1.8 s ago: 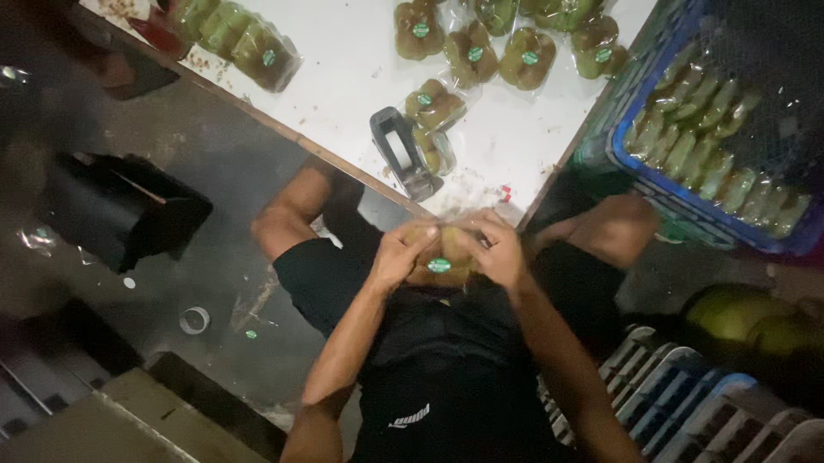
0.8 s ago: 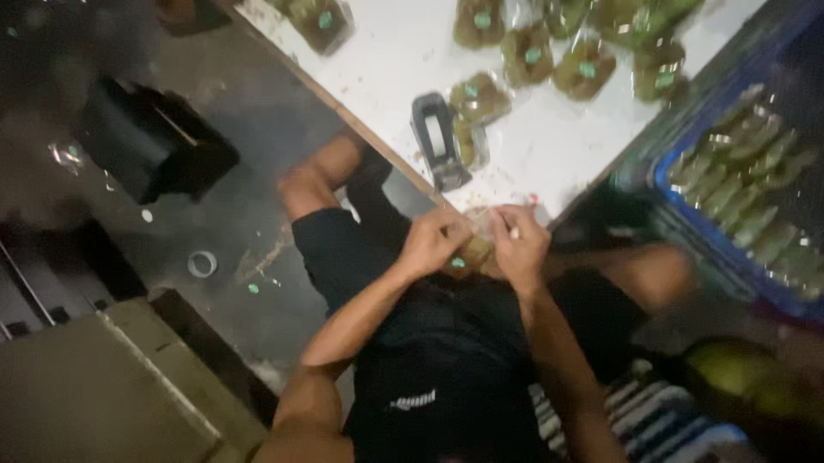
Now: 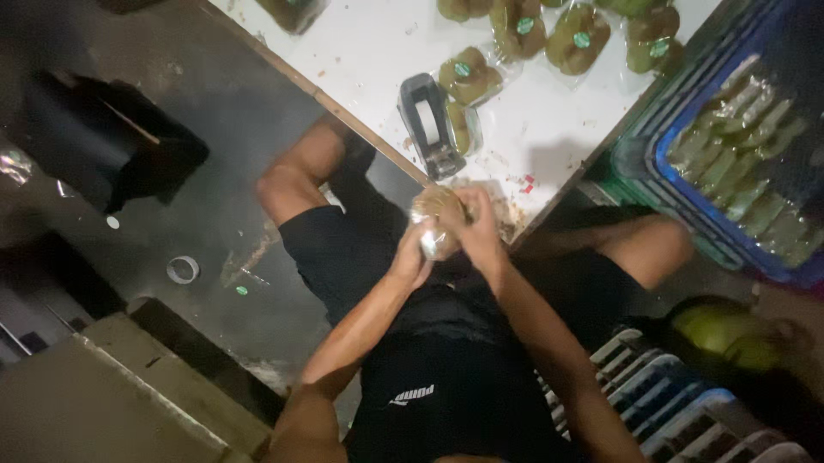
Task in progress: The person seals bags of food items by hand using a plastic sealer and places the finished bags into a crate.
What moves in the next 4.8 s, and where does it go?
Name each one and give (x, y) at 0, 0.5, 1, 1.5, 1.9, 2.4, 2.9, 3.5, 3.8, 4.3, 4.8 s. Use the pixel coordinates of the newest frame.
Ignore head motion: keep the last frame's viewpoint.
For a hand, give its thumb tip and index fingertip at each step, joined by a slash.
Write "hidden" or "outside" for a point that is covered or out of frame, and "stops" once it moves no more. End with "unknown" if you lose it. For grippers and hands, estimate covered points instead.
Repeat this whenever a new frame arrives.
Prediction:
clear bag of green food: (438, 221) (414, 209) (451, 230) (494, 128) stops
clear bag of green food: (470, 76) (470, 76) (470, 76) (496, 79) (513, 74) (471, 236) (493, 241) (526, 248) (531, 250) (492, 264) (460, 207)
left hand: (434, 219)/(429, 192) (414, 215)/(415, 190) (451, 226)/(445, 200) (492, 89)/(478, 65) (484, 121)/(473, 71) (469, 247)/(462, 220) (467, 243)/(468, 228) (486, 224)/(482, 203) (498, 234)/(497, 220) (466, 227)/(466, 216) (446, 213)/(427, 185)
right hand: (447, 207)/(456, 191) (460, 193)/(470, 198) (458, 222)/(470, 208) (484, 155)/(507, 122) (494, 151)/(518, 123) (461, 221)/(479, 199) (507, 210)/(514, 186) (489, 224)/(483, 213) (525, 223)/(525, 209) (482, 231)/(487, 225) (451, 229)/(467, 198)

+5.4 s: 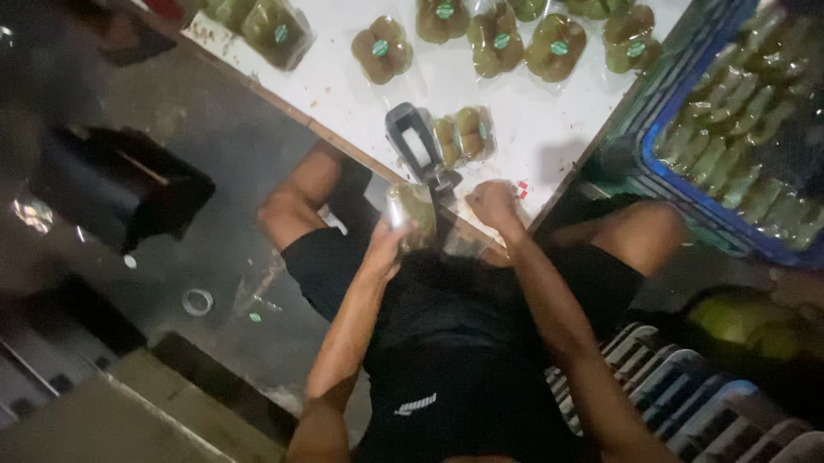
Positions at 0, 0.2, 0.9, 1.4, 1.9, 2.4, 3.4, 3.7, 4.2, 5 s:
clear bag of green food: (411, 215) (421, 203) (494, 118) (485, 126) stops
clear bag of green food: (382, 50) (382, 50) (382, 50) (357, 32) (424, 200) (432, 262) (473, 252) (458, 251) (424, 241) (397, 203)
left hand: (412, 223)/(411, 200) (437, 231)/(421, 196) (380, 136)/(374, 134) (364, 65)/(362, 65) (431, 221)/(390, 176) (429, 258)/(450, 252) (466, 240)/(462, 227) (447, 228)/(444, 225) (424, 215)/(419, 215) (397, 210)/(400, 192)
right hand: (458, 201)/(469, 204) (454, 218)/(457, 222) (481, 144)/(506, 115) (457, 164)/(503, 123) (430, 215)/(440, 170) (434, 237)/(436, 236) (495, 224)/(477, 211) (458, 215)/(460, 207) (432, 232)/(432, 218) (446, 187)/(446, 191)

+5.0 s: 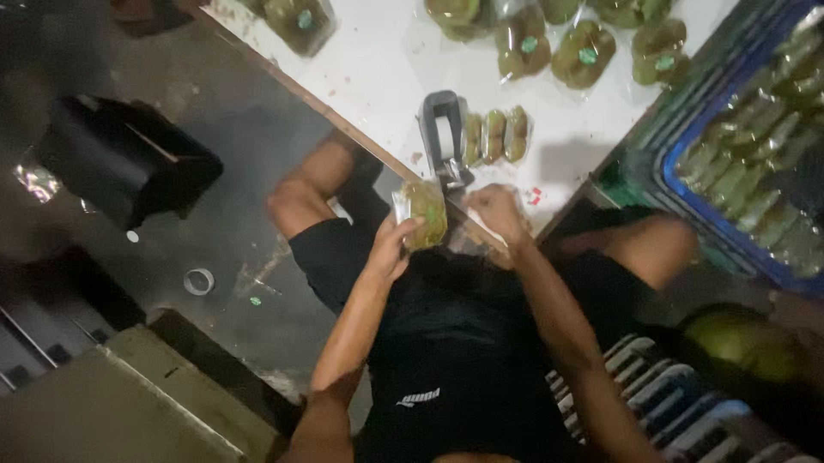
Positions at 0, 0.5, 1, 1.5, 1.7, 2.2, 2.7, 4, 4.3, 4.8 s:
clear bag of green food: (420, 215) (452, 235) (553, 128) (532, 150) (532, 144) (531, 130) stops
clear bag of green food: (521, 44) (521, 44) (521, 44) (522, 60) (505, 186) (510, 316) (459, 254) (470, 281) (439, 252) (425, 227)
left hand: (417, 220)/(419, 202) (455, 249)/(449, 205) (478, 119)/(469, 111) (514, 86)/(498, 70) (494, 197)/(479, 164) (417, 233)/(457, 228) (436, 217)/(450, 214) (459, 244)/(458, 238) (441, 227)/(437, 231) (411, 224)/(418, 210)
right hand: (466, 199)/(464, 203) (457, 231)/(472, 224) (535, 152)/(565, 133) (509, 154)/(530, 142) (517, 171)/(523, 143) (480, 245)/(475, 242) (481, 209)/(482, 215) (465, 243)/(467, 241) (445, 244)/(448, 227) (442, 169)/(449, 174)

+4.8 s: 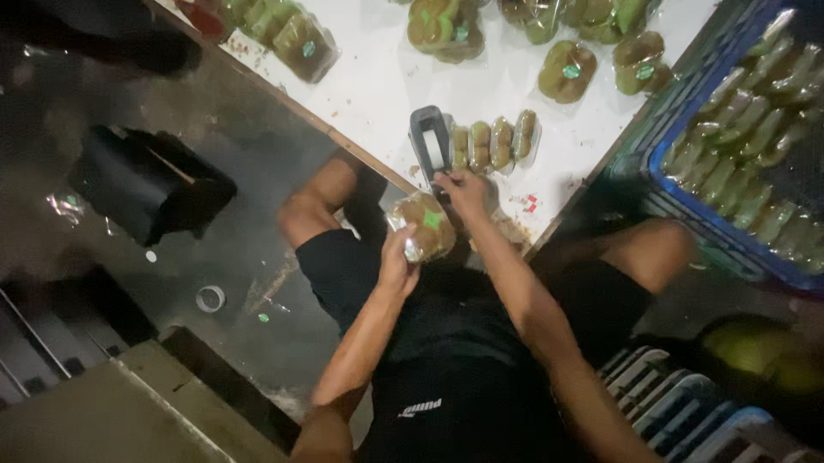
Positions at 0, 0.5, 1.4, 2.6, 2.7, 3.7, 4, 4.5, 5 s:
clear bag of green food: (422, 226) (423, 223) (440, 219) (572, 113) (561, 127) (561, 118) stops
clear bag of green food: (436, 23) (436, 23) (436, 23) (436, 23) (436, 23) (467, 215) (499, 298) (465, 241) (462, 242)
left hand: (409, 226)/(417, 213) (420, 230)/(415, 203) (452, 240)/(428, 198) (437, 211)/(452, 205) (458, 198)/(459, 191) (483, 224)/(469, 193) (462, 244)/(479, 226) (447, 211)/(456, 229) (452, 213)/(453, 191)
right hand: (441, 175)/(449, 180) (447, 181)/(450, 181) (464, 243)/(468, 237) (544, 141)/(587, 122) (533, 157)/(567, 127) (478, 198)/(490, 167) (480, 232)/(481, 234) (481, 218)/(480, 212) (470, 221)/(462, 208)

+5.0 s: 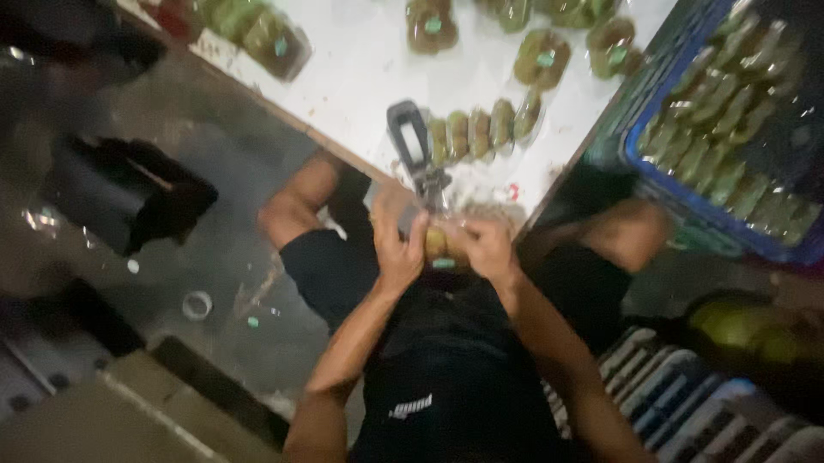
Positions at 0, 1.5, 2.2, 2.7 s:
clear bag of green food: (442, 248) (417, 231) (412, 212) (451, 246)
left hand: (425, 222)/(425, 200) (407, 231)/(414, 216) (424, 238)/(410, 199) (429, 213)/(450, 225)
right hand: (447, 227)/(439, 215) (425, 213)/(436, 195) (448, 216)/(454, 220) (453, 255)/(454, 204)

